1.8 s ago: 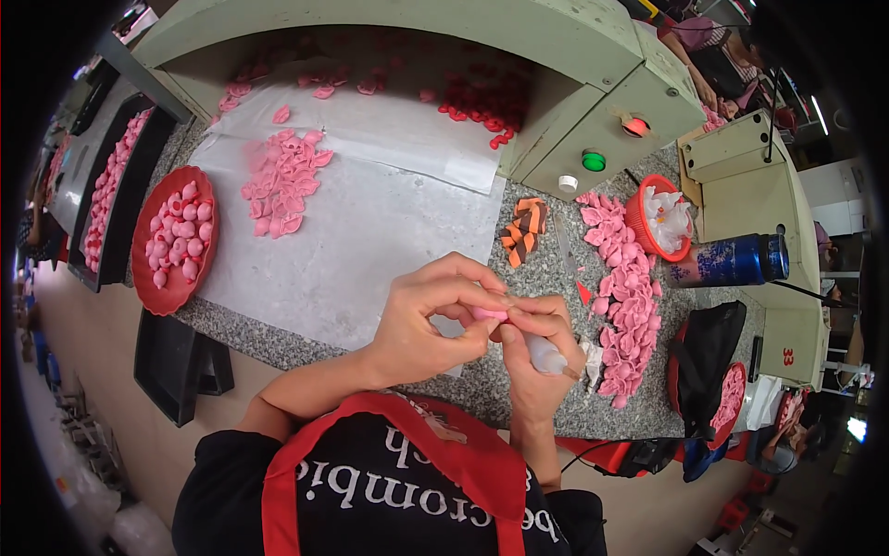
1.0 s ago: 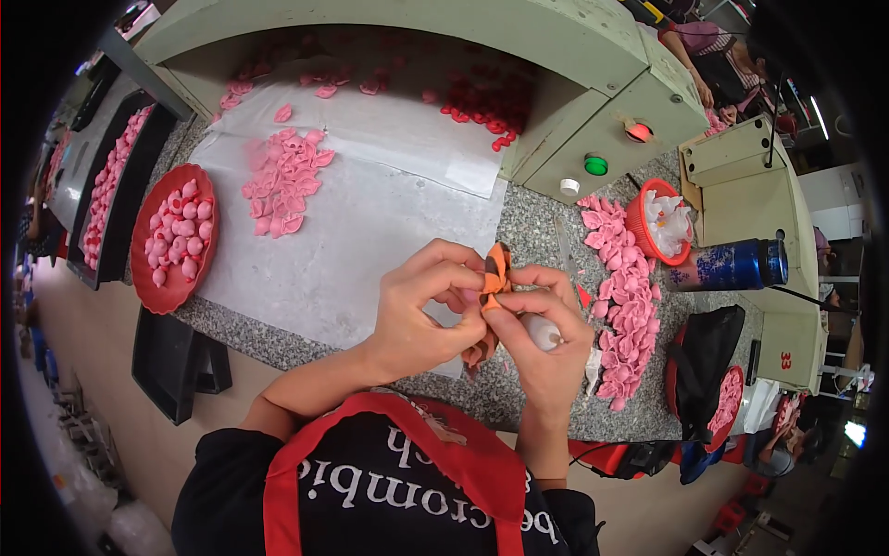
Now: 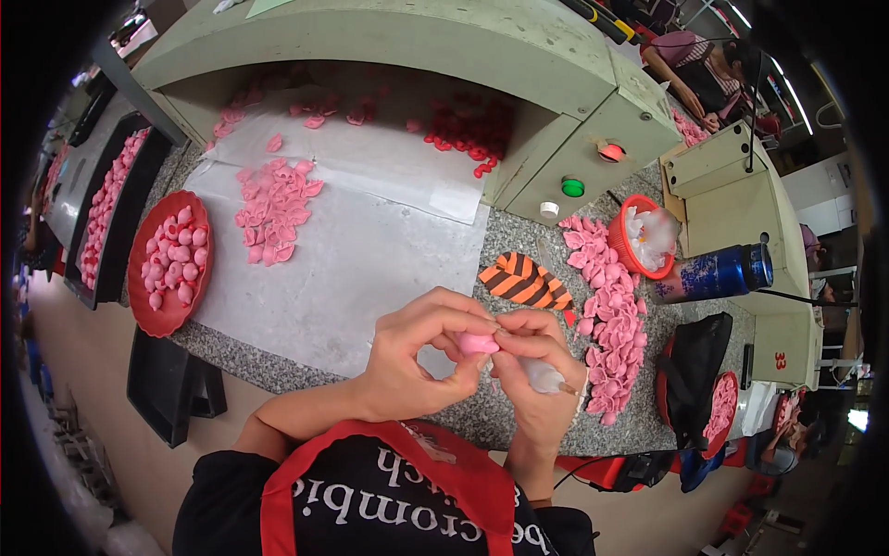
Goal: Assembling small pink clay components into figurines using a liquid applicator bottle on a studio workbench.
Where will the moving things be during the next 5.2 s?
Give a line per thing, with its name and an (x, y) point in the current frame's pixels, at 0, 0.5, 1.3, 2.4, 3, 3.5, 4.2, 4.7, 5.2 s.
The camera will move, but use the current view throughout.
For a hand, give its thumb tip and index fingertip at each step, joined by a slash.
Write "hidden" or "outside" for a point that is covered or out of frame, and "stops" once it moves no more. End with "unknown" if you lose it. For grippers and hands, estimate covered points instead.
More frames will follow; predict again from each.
translucent applicator bottle: (543, 377) (568, 477) (543, 357) (528, 363) (544, 372) (543, 353) (536, 348) (550, 350) (560, 355)
pink figurine with red feet: (478, 343) (490, 421) (486, 328) (496, 323) (488, 328) (487, 333) (478, 340) (493, 326) (485, 319)
left hand: (474, 353)/(486, 326) (491, 433)/(509, 410) (481, 339)/(496, 313) (476, 314)/(504, 299) (468, 308)/(504, 298) (470, 324)/(495, 302) (468, 345)/(491, 314) (481, 332)/(497, 297) (481, 338)/(490, 291)
right hand: (490, 359)/(498, 337) (499, 428)/(517, 429) (499, 336)/(503, 324) (488, 338)/(514, 313) (499, 348)/(512, 320) (502, 340)/(503, 318) (491, 347)/(496, 327) (506, 338)/(512, 309) (513, 338)/(518, 313)

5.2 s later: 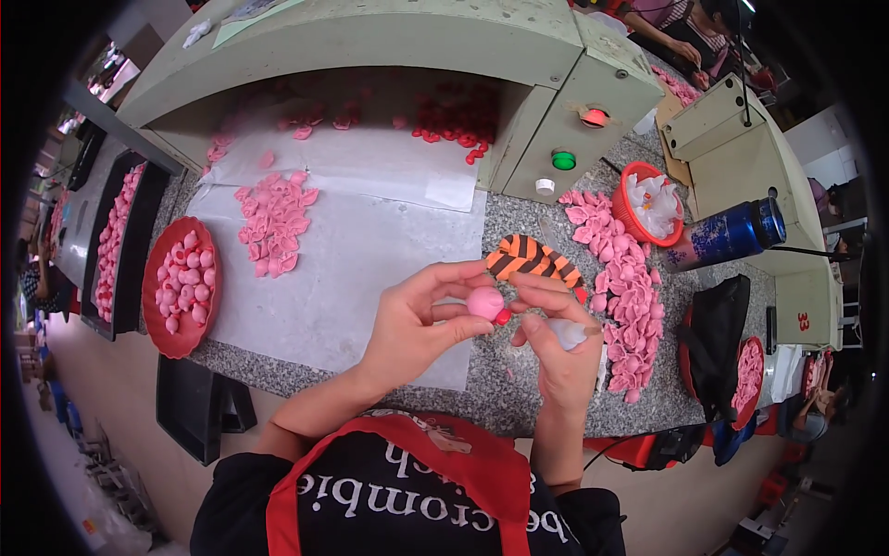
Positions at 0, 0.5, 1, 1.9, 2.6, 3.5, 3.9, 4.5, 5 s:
translucent applicator bottle: (568, 334) (544, 342) (558, 293) (585, 287) (585, 312) (502, 254) (443, 144) (499, 271) (515, 320)
orange and brown striped cloth: (533, 260) (533, 260) (522, 258) (507, 276) stops
pink hollow half shell: hidden hidden hidden hidden hidden hidden hidden (424, 273) (441, 292)
small red feet piece: hidden hidden hidden hidden hidden hidden hidden (451, 264) (464, 300)
left hand: (484, 323)/(489, 275) (483, 334)/(483, 289) (475, 330)/(482, 292) (486, 331)/(486, 296) (489, 329)/(487, 298) (309, 222)/(302, 206) (323, 239)/(317, 235) (416, 288)/(425, 246) (442, 307)/(449, 279)
right hand: (517, 321)/(519, 294) (496, 326)/(498, 305) (526, 284)/(532, 271) (565, 284)/(582, 276) (536, 295)/(538, 296) (479, 256)/(480, 245) (437, 149)/(451, 140) (444, 284)/(455, 255) (456, 325)/(469, 291)

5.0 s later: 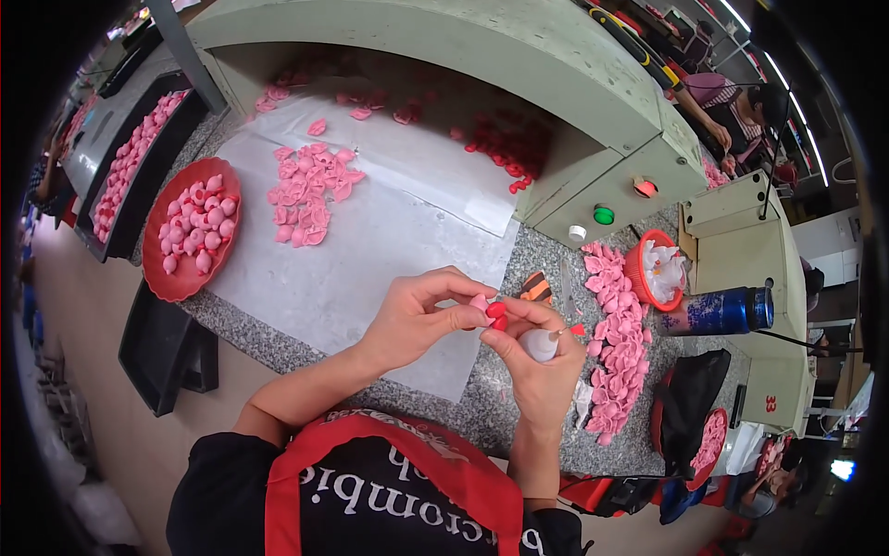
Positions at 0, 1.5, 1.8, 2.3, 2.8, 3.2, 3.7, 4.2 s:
translucent applicator bottle: (539, 343) (538, 348) (573, 363) (575, 404) (558, 417) stops
pink hollow half shell: (478, 303) (493, 293) (498, 306) (511, 322) (509, 334) (508, 334) (509, 337) hidden
small red feet piece: (497, 316) (486, 307) (485, 322) (493, 334) (490, 345) (489, 346) (489, 349) hidden
left hand: (476, 317)/(488, 293) (474, 284)/(496, 275) (471, 288)/(505, 282) (481, 295)/(511, 296) (482, 306)/(513, 311) stops
right hand: (484, 336)/(504, 308) (510, 338)/(541, 306) (548, 365)/(581, 332) (546, 401)/(587, 379) (531, 402)/(565, 389) stops

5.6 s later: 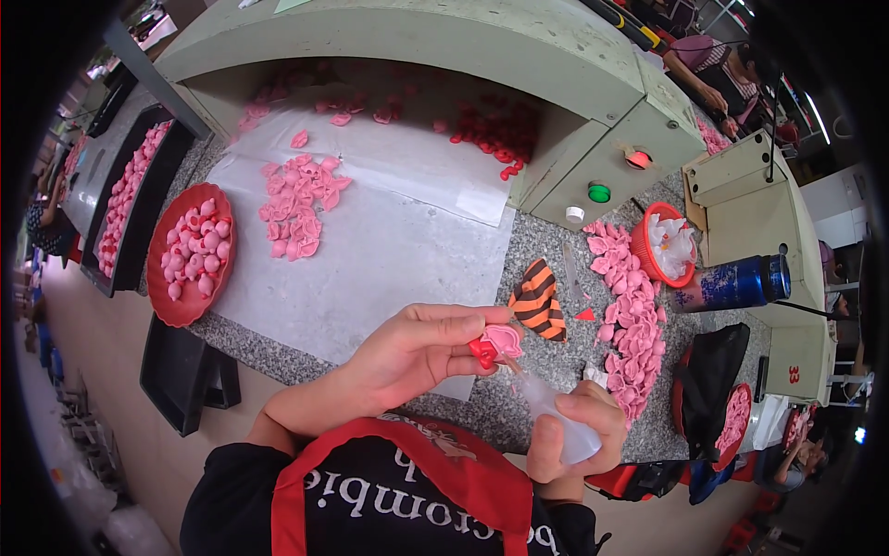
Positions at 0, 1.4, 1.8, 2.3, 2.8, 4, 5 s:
right hand: (534, 416)/(565, 396) (531, 405)/(552, 391) (522, 400)/(553, 389) (536, 390)/(565, 383) (520, 397)/(551, 388) (540, 391)/(569, 385) (544, 391)/(573, 386)

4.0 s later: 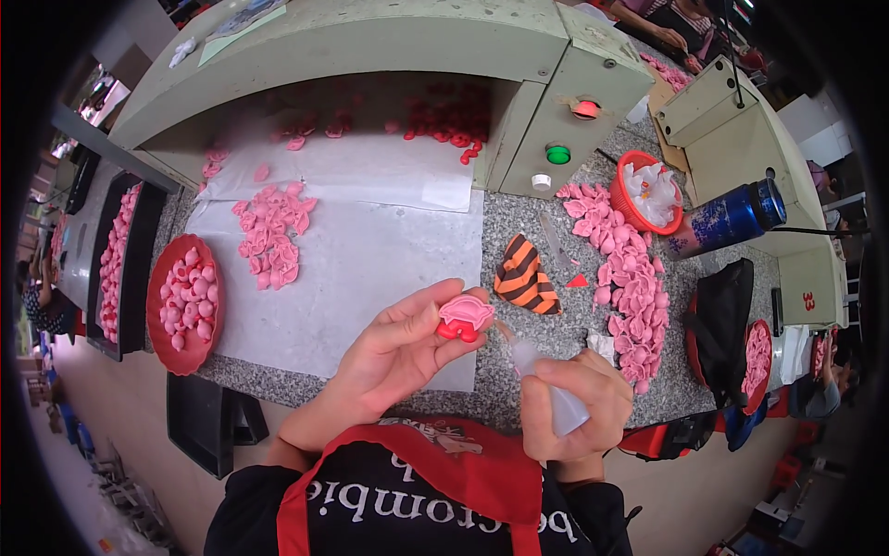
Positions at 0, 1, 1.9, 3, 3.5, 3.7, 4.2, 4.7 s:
translucent applicator bottle: (553, 393) (557, 395) (542, 405) (542, 403) (549, 412) (554, 400) (555, 403) (551, 416)
right hand: (527, 371)/(553, 361) (532, 371)/(558, 361) (529, 387)/(540, 378) (529, 382)/(543, 373) (522, 393)/(545, 379) (531, 379)/(553, 367) (534, 386)/(554, 371) (521, 398)/(545, 382)

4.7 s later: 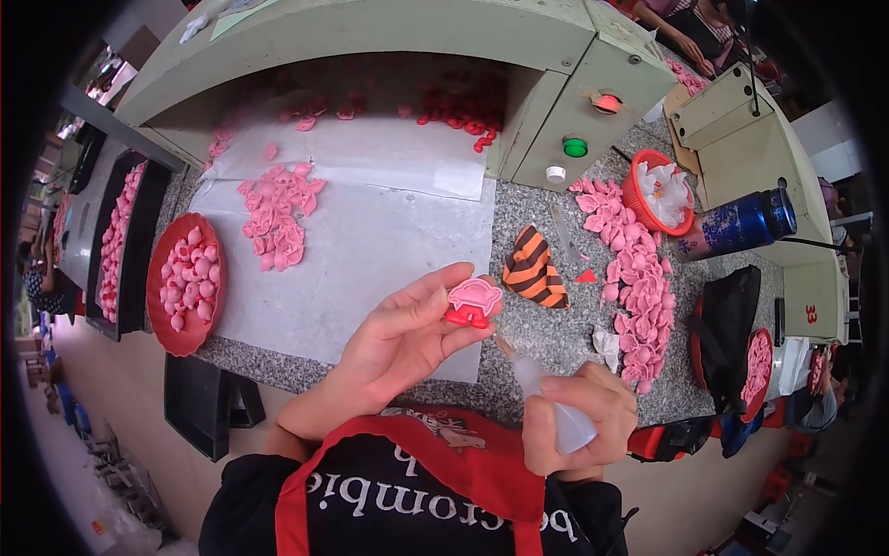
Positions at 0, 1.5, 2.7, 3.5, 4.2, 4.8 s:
translucent applicator bottle: (558, 411) (561, 414) (675, 326) (564, 340) (583, 353) (540, 395)
pink hollow half shell: (475, 295) (479, 298) (457, 285) (473, 293) (489, 307) (493, 329)
small red feet piece: (467, 316) (469, 321) (451, 303) (467, 308) (478, 324) (478, 346)
pink rounded half shell: hidden hidden hidden (527, 326) (545, 322) (500, 340)
left hand: (436, 289)/(466, 268) (442, 296)/(471, 271) (432, 283)/(458, 265) (448, 285)/(471, 277) (460, 296)/(488, 291) (473, 322)/(499, 309)
right hand: (528, 392)/(554, 376) (530, 395)/(557, 379) (671, 335)/(675, 305) (544, 328)/(550, 326) (543, 337)/(556, 316) (501, 353)/(513, 329)

